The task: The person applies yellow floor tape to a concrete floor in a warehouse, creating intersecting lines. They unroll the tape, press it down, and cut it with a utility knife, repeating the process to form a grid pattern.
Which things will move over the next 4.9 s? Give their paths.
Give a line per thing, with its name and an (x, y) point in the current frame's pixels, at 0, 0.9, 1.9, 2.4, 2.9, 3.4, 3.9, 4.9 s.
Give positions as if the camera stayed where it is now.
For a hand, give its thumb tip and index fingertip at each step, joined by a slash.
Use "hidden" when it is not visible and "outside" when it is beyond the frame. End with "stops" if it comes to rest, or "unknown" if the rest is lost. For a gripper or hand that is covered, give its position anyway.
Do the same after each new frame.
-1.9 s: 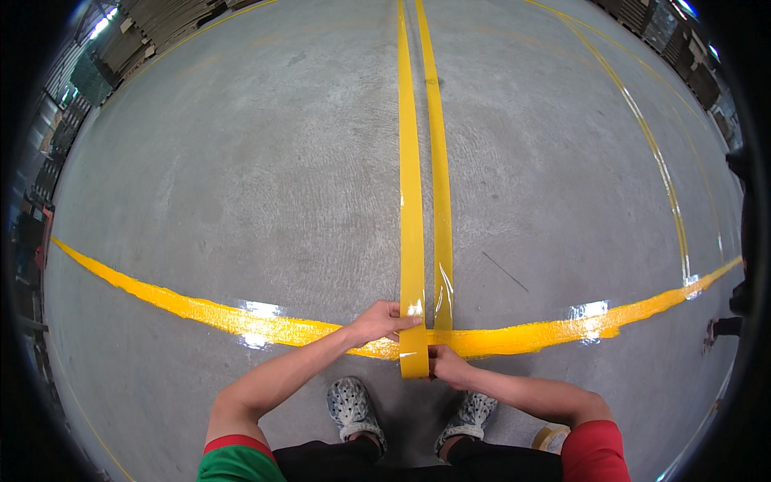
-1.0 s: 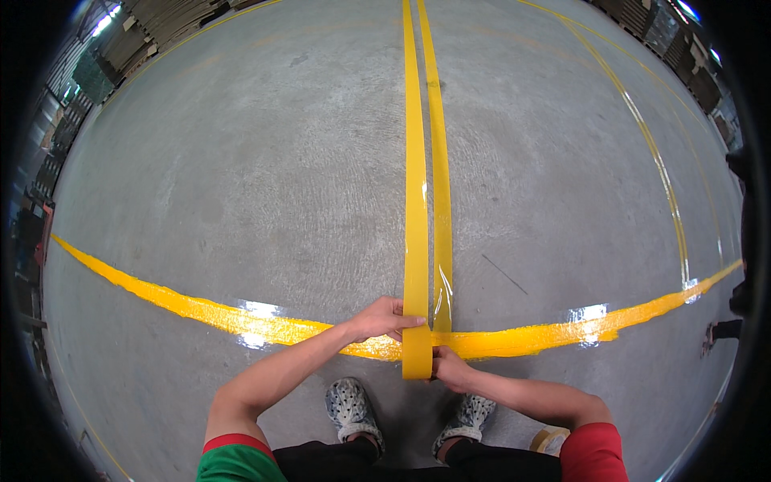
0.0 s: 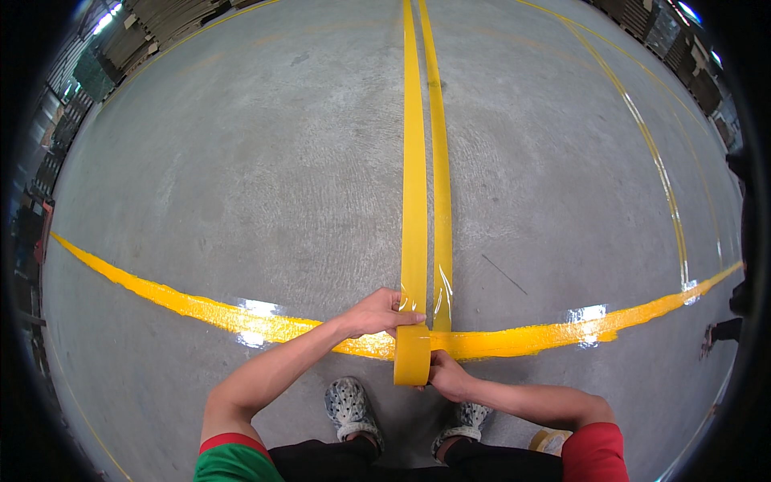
yellow floor tape roll: (412, 358) (448, 371) (409, 348) (414, 342) (400, 336) (404, 341) (410, 343) (408, 349)
left hand: (425, 318)/(420, 320) (465, 305)/(449, 299) (416, 318)/(415, 317) (421, 312)/(422, 310) (412, 303)/(412, 300) (414, 311)/(412, 306) (427, 313)/(425, 305) (423, 314)/(418, 310)
right hand: (410, 372)/(403, 373) (426, 393)/(430, 366) (406, 366)/(405, 371) (495, 280)/(500, 271) (523, 226)/(527, 226) (528, 252)/(525, 245) (537, 249)/(534, 244) (518, 254)/(517, 247)

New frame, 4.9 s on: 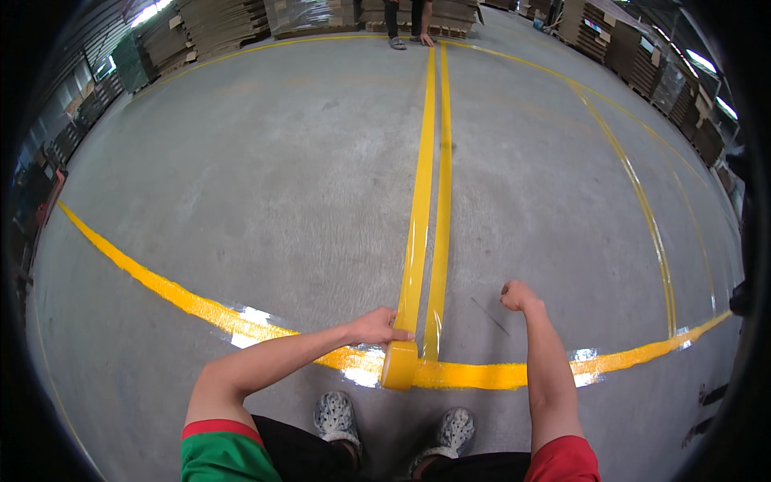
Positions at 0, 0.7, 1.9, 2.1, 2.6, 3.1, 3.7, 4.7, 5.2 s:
yellow floor tape roll: (399, 365) (404, 369) (397, 388) (387, 402) stops
left hand: (415, 335)/(411, 334) (414, 340)/(412, 339) (404, 339)/(399, 343) (399, 341)/(393, 345) (390, 343)/(378, 325) (388, 343)/(402, 325) (390, 355)/(404, 335) (401, 352)/(411, 324) (403, 352)/(409, 317)
right hand: (504, 299)/(504, 294) (435, 369)/(425, 361) (391, 397)/(392, 406) (381, 404)/(385, 416) (384, 390)/(380, 410) stops

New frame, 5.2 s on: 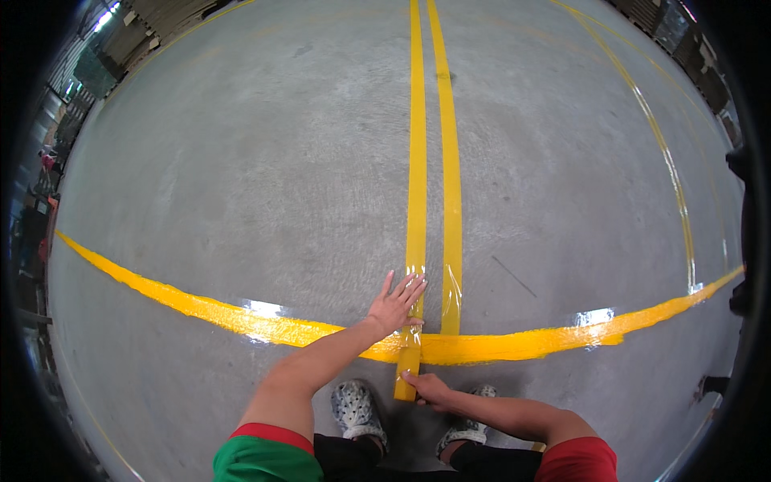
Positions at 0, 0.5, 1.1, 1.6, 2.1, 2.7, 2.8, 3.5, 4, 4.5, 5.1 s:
thin metal cutting blade: (514, 276) (514, 276) (514, 276) (514, 276) (514, 276) (514, 276) (514, 276) (514, 275) (438, 287) (428, 303) (423, 316)
left hand: (420, 324)/(422, 283) (415, 327)/(418, 279) (415, 327)/(418, 279) (410, 324)/(419, 281) (425, 310)/(410, 279) (412, 355)/(412, 363) (412, 355)/(413, 361) (407, 354)/(407, 362) (414, 347)/(413, 352) (412, 346)/(407, 354) (413, 356)/(411, 361)
right hand: (403, 373)/(402, 389) (403, 371)/(402, 387) (405, 372)/(404, 387) (405, 372)/(405, 390) (408, 369)/(405, 384) (412, 362)/(407, 380) (411, 363)/(406, 381) (516, 278)/(522, 271) (425, 306)/(421, 305) (418, 316)/(416, 314) (414, 329)/(415, 324)

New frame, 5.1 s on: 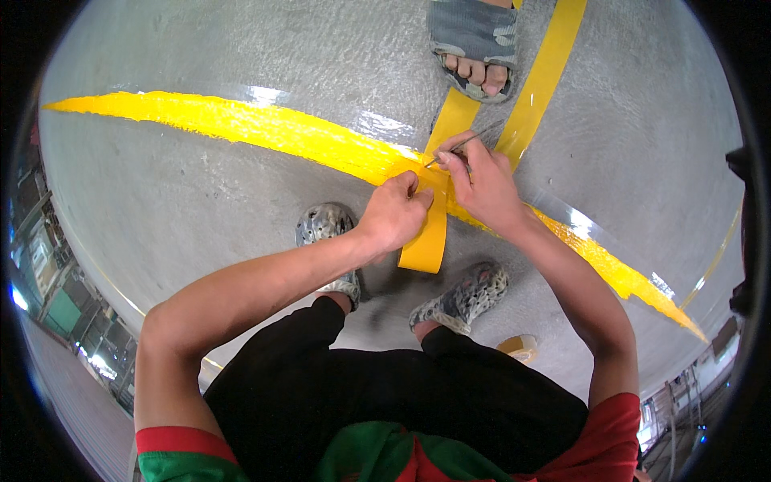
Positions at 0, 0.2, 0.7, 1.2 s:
yellow floor tape roll: (424, 240) (421, 242) (422, 271) (407, 247)
thin metal cutting blade: (465, 142) (465, 142) (566, 167) (576, 339)
left hand: (428, 195)/(422, 199) (427, 197)/(416, 200) (418, 273)/(405, 265) (398, 247)/(402, 240)
right hand: (446, 158)/(450, 151) (445, 159)/(451, 151) (533, 172)/(531, 160) (566, 342)/(566, 341)

